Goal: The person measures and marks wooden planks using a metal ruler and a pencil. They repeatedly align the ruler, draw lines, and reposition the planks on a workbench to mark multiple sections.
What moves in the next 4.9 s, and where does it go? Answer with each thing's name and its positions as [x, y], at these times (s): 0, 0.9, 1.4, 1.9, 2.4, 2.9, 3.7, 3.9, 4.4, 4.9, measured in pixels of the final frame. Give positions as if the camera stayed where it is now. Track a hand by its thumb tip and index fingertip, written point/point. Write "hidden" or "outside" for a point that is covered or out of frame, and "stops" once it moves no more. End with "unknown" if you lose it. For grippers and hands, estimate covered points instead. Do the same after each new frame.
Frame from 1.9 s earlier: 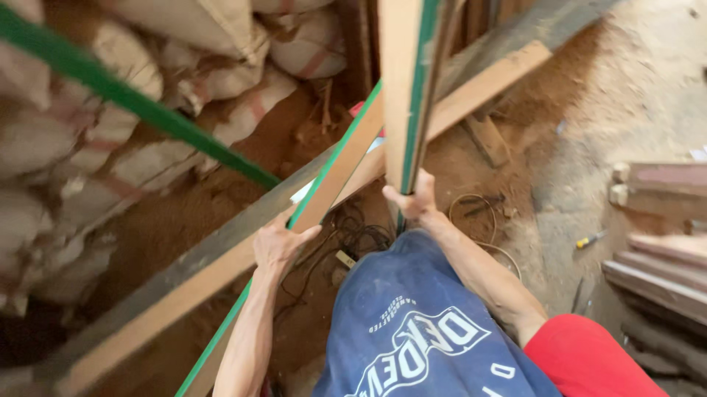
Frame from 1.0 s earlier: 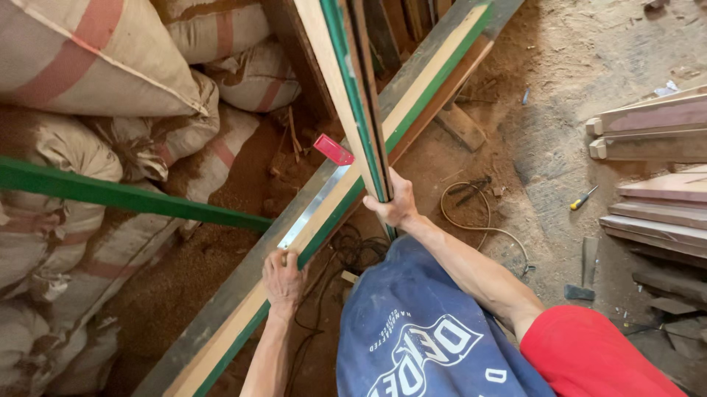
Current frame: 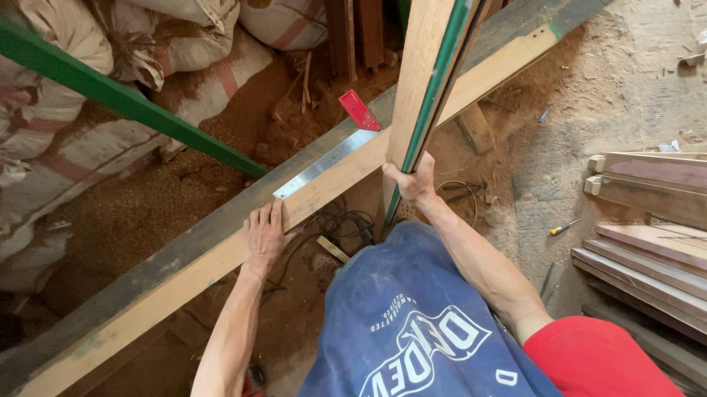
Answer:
long wooden plank with green painted edge: [289, 215] [308, 197] stops
long grooved wooden plank with green stripe: [415, 116] [277, 115] [199, 193] [205, 236] [270, 245] [289, 227] [314, 190] [324, 181] [320, 190] [319, 192]
black pencil: hidden hidden [240, 208] [328, 217] [356, 206] [344, 167] [312, 171] [315, 167] [343, 168] [327, 184]
left hand: [302, 232]/[279, 198] [333, 208]/[299, 198] [290, 231]/[274, 216] [233, 221]/[220, 232] [252, 231]/[259, 257] [270, 222]/[282, 245] [279, 230]/[261, 239] [293, 232]/[255, 205] [282, 238]/[245, 213] [260, 242]/[233, 232]
right hand: [387, 165]/[393, 153] [276, 196]/[281, 176] [241, 249]/[217, 201] [325, 235]/[322, 212] [345, 212]/[349, 200] [340, 183]/[351, 162] [312, 182]/[330, 164] [314, 177]/[322, 154] [364, 177]/[350, 153] [343, 177]/[333, 168]

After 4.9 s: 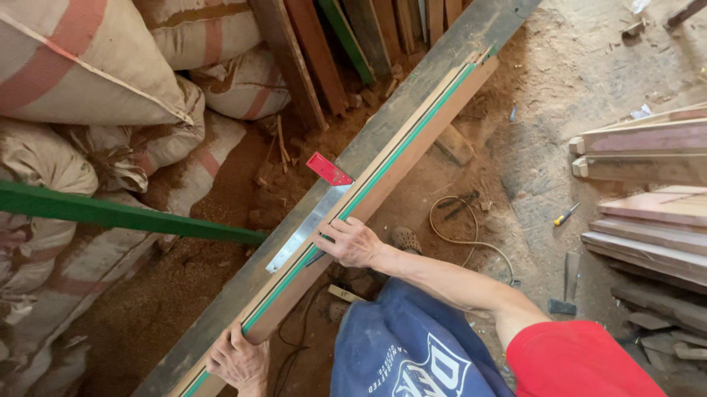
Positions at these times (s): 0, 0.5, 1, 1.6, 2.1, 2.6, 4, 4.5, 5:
long grooved wooden plank with green stripe: [309, 265] [299, 281] [297, 275] [299, 279] [298, 268] [374, 215] stops
metal try square ruler with red handle: [318, 213] [318, 213] [316, 219] [321, 215] [235, 150] [359, 169] [434, 86] [436, 83] [438, 80]
black pencil: [315, 257] [320, 252] [311, 198] [320, 190] [276, 165] [395, 160] [530, 61] [498, 58] [515, 60]
left hand: [267, 323]/[237, 323] [274, 332]/[239, 315] [274, 333]/[241, 309] [269, 335]/[241, 311] [275, 325]/[234, 305] [416, 215]/[398, 202] [474, 126]/[472, 95] stops
right hand: [329, 246]/[317, 240] [335, 261]/[312, 234] [328, 215]/[321, 193] [339, 204]/[334, 188] [269, 187]/[287, 174] [389, 164]/[382, 178] [525, 57]/[511, 71] [490, 57]/[488, 58] [499, 62]/[498, 63]

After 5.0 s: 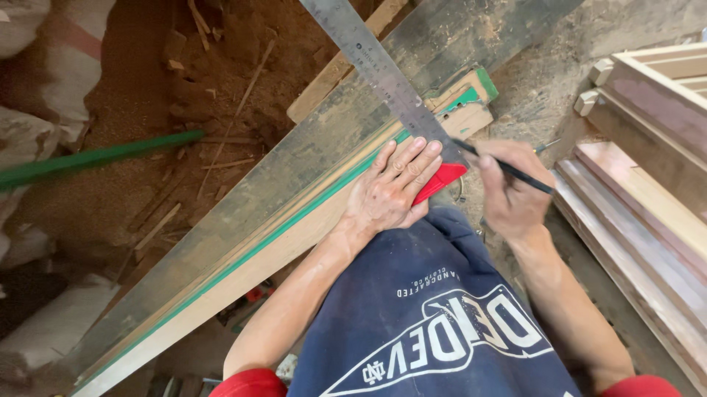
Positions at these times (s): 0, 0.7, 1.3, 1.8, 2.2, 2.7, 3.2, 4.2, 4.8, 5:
metal try square ruler with red handle: [400, 94] [379, 107] [394, 90] [390, 96] stops
black pencil: [504, 167] [468, 170] [479, 165] [481, 160] [510, 155] [469, 159] [471, 158] [495, 159] [477, 153] [474, 153]
left hand: [422, 205]/[437, 156] [405, 216]/[419, 169] [417, 211]/[434, 161] [417, 213]/[432, 162] [420, 209]/[434, 164] stops
right hand: [482, 155]/[480, 153] [430, 179]/[452, 184] [444, 169]/[467, 175] [446, 167]/[467, 178] [500, 153]/[490, 145] [454, 155]/[456, 145] [462, 156]/[459, 152] [482, 151]/[480, 140] [466, 149]/[466, 140] [460, 148]/[460, 140]

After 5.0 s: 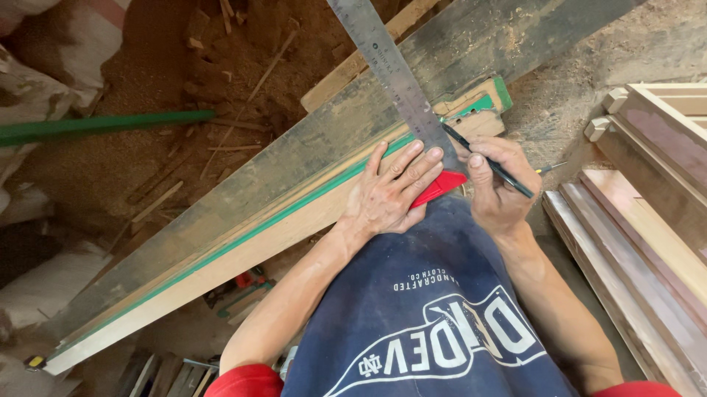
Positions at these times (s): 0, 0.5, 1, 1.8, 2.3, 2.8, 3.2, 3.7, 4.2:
long grooved wooden plank with green stripe: [309, 214] [309, 214] [309, 214] [309, 214] [262, 247] [250, 254] [270, 239] [302, 211] [302, 211]
metal try square ruler with red handle: [408, 96] [409, 94] [415, 89] [421, 95] [473, 63] [593, 16] [592, 97] [528, 191] [456, 156]
black pencil: [487, 160] [525, 165] [522, 167] [509, 182] [569, 128] [625, 85] [603, 165] [542, 229] [567, 189]
left hand: [422, 208]/[441, 164] [423, 208]/[440, 163] [428, 204]/[445, 158] [427, 202]/[446, 157] [364, 213]/[326, 168] [321, 222]/[281, 204] [330, 219]/[291, 190] [464, 249]/[493, 231] [434, 174]/[428, 169]
right hand: [474, 154]/[475, 146] [512, 155]/[509, 151] [513, 157]/[510, 149] [494, 171]/[493, 167] [527, 111]/[555, 136] [611, 53]/[626, 71] [579, 144]/[605, 150] [496, 229]/[518, 239] [554, 176]/[540, 190]

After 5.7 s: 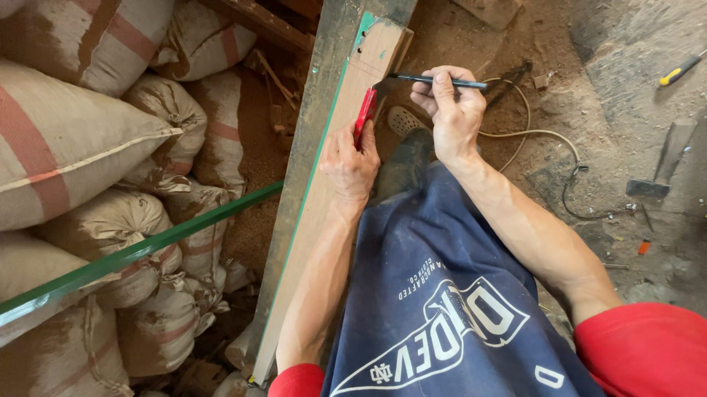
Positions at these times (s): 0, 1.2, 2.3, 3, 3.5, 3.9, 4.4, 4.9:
long grooved wooden plank with green stripe: [315, 204] [315, 204] [315, 204] [315, 204] [309, 235] [314, 216] [312, 231] [304, 231]
metal try square ruler with red handle: [372, 97] [373, 97] [373, 93] [376, 96] outside outside outside hidden
black pencil: [440, 81] [456, 81] [440, 78] [486, 76] outside outside outside outside
left hand: [369, 121]/[355, 120] [371, 118]/[358, 115] [372, 114]/[358, 115] [379, 122]/[368, 122] [367, 165]/[308, 141] [357, 170]/[321, 147] [359, 174]/[323, 152] [353, 170]/[313, 147]
right hand: [442, 74]/[434, 73] [466, 68]/[456, 72] [448, 70]/[439, 68] [483, 56]/[462, 74] outside outside outside [415, 5]/[426, 8]

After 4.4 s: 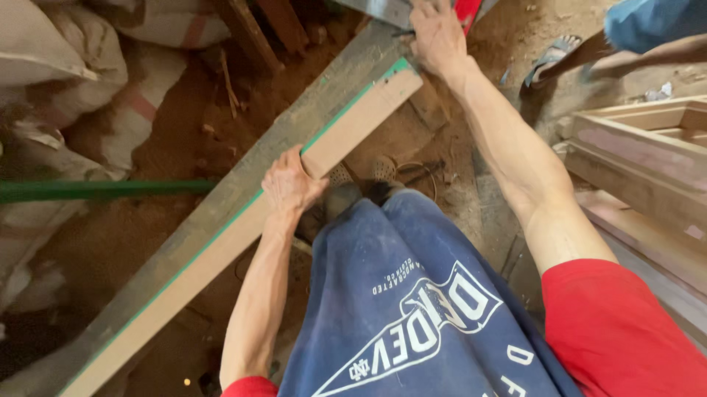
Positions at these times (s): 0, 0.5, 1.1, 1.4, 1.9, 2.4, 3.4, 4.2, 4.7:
black pencil: [405, 34] [439, 64] [438, 84] [438, 85] [439, 86] [440, 86] [441, 85] [446, 85] [447, 85]
left hand: [326, 182]/[301, 149] [324, 176]/[293, 141] [317, 182]/[292, 150] [317, 183]/[292, 149] [316, 184]/[292, 152] [317, 185]/[292, 150] [306, 188]/[285, 154] [306, 188]/[287, 153] [309, 185]/[290, 150]
right hand: [405, 41]/[415, 23] [423, 70]/[431, 74] [417, 86]/[427, 97] [418, 86]/[429, 97] [416, 84]/[428, 94] [416, 84]/[430, 97] [422, 87]/[422, 87] [421, 87]/[436, 96] [425, 85]/[437, 93]

